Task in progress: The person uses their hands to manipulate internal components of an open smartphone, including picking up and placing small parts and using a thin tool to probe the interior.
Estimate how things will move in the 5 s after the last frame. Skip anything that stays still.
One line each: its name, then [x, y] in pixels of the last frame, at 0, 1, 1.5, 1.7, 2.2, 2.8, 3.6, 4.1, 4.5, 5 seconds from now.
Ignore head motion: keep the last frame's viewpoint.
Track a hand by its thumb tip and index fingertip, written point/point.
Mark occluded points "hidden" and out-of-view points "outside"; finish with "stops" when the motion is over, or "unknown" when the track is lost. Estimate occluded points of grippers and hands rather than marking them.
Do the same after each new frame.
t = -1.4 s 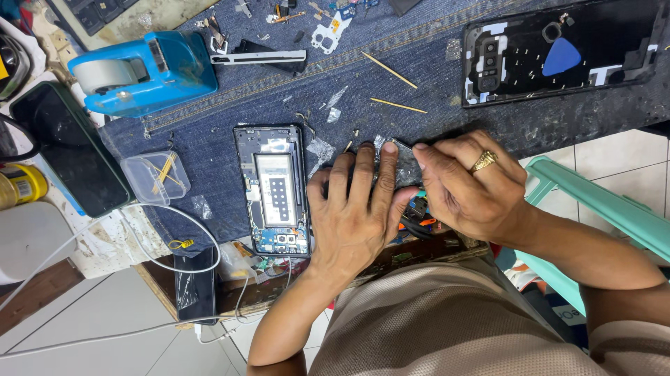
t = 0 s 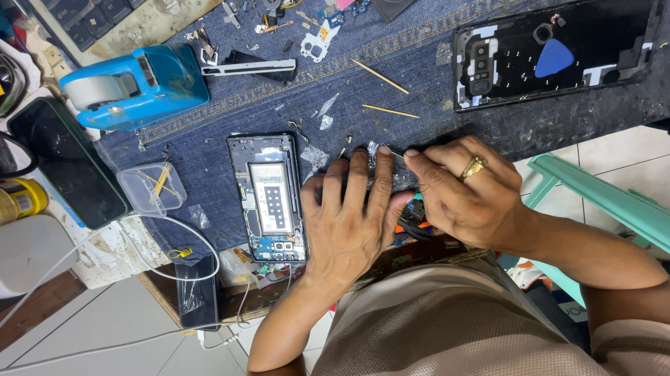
right hand: [422, 170]/[410, 151] [421, 163]/[415, 148] [424, 162]/[417, 147] [422, 167]/[416, 149] [423, 165]/[417, 149] [432, 178]/[415, 147] [425, 186]/[413, 150] [432, 185]/[420, 152] [424, 162]/[417, 149] [430, 176]/[416, 146]

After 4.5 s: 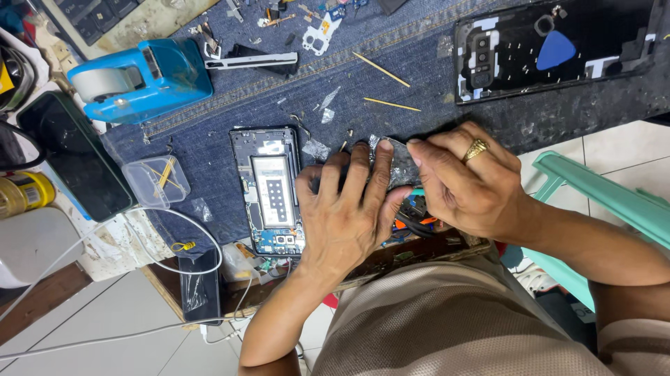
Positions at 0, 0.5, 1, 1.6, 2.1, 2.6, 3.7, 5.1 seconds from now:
snap-off cutter blade: [399, 142] [399, 141] [401, 142] [411, 132] [415, 128] [403, 141] [413, 126] [384, 128]
left hand: [407, 191]/[384, 142] [408, 189]/[382, 141] [406, 189]/[381, 141] [405, 194]/[382, 151] [404, 194]/[383, 146] [404, 194]/[388, 143] [402, 198]/[380, 156] [316, 224]/[238, 193]
right hand: [424, 155]/[416, 141] [430, 169]/[416, 139] [433, 188]/[422, 141] [433, 141]/[426, 130] [439, 139]/[435, 127] [425, 152]/[420, 142] [425, 137]/[428, 122] [383, 155]/[371, 151]

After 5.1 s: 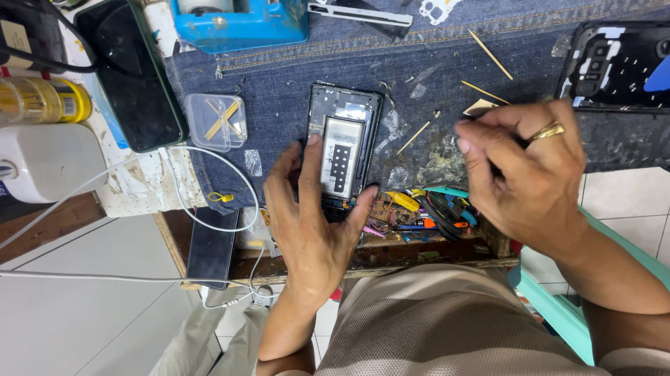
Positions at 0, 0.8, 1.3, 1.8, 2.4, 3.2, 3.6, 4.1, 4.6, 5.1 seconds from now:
open smartphone with exposed battery: [342, 149] [289, 150] [290, 143] [289, 153] stops
snap-off cutter blade: [482, 109] [463, 132] [479, 113] [481, 114] [483, 116] [487, 116] [484, 115] [492, 117] [500, 120] [509, 123]
left hand: [372, 193]/[312, 139] [330, 175]/[269, 143] [349, 176]/[319, 145] [412, 189]/[379, 138] [398, 192]/[369, 154] [374, 179]/[349, 150] [424, 205]/[412, 173] [416, 191]/[406, 169] [411, 166]/[417, 156] [411, 163]/[416, 161]
right hand: [467, 137]/[462, 129] [465, 143]/[433, 139] [497, 117]/[481, 109] [477, 134]/[442, 116] [499, 107]/[506, 105] [506, 103]/[510, 101] [501, 100]/[497, 94] [470, 89]/[465, 86] [425, 149]/[426, 148] [431, 155]/[436, 147]

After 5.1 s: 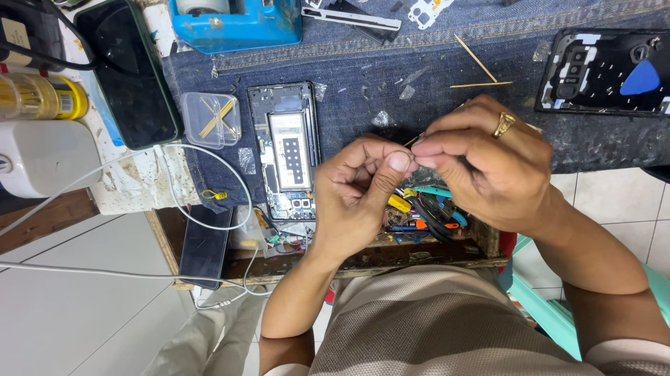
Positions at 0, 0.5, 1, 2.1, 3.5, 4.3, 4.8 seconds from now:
tiny phone component: [412, 155] [417, 156] [416, 168] [415, 163] [415, 175] [418, 178] [417, 181]
left hand: [402, 160]/[407, 158] [416, 162]/[405, 152] [415, 172]/[406, 164] [413, 170]/[404, 163] [413, 181]/[403, 172] stops
right hand: [420, 151]/[425, 143] [420, 154]/[439, 146] [416, 162]/[431, 155] [418, 164]/[428, 157] [415, 177]/[427, 166] [419, 179]/[430, 173] [415, 181]/[437, 173]

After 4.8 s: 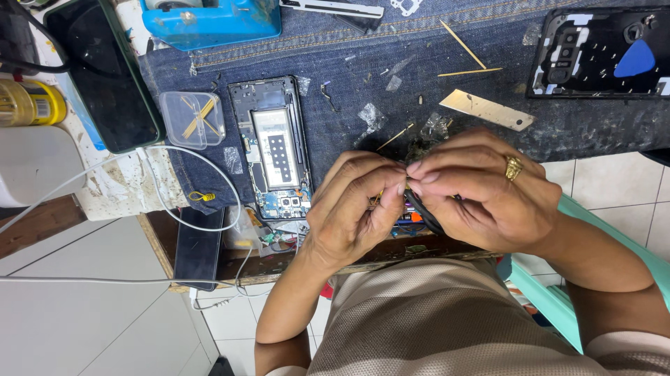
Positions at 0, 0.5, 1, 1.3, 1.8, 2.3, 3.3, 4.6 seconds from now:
tiny phone component: [406, 178] [410, 180] [411, 182] [412, 182] [413, 186] [414, 188] hidden hidden
left hand: [407, 177]/[394, 172] [409, 183]/[399, 174] [408, 184]/[398, 175] [409, 182]/[402, 176] [408, 186]/[403, 183] [409, 189]/[405, 185] [369, 153]/[365, 151] [304, 130]/[236, 112]
right hand: [404, 178]/[426, 170] [407, 190]/[448, 180] [412, 191]/[458, 193] [409, 193]/[460, 186] [419, 191]/[469, 179] [425, 195]/[475, 181] [414, 103]/[419, 85] [406, 143]/[421, 134]

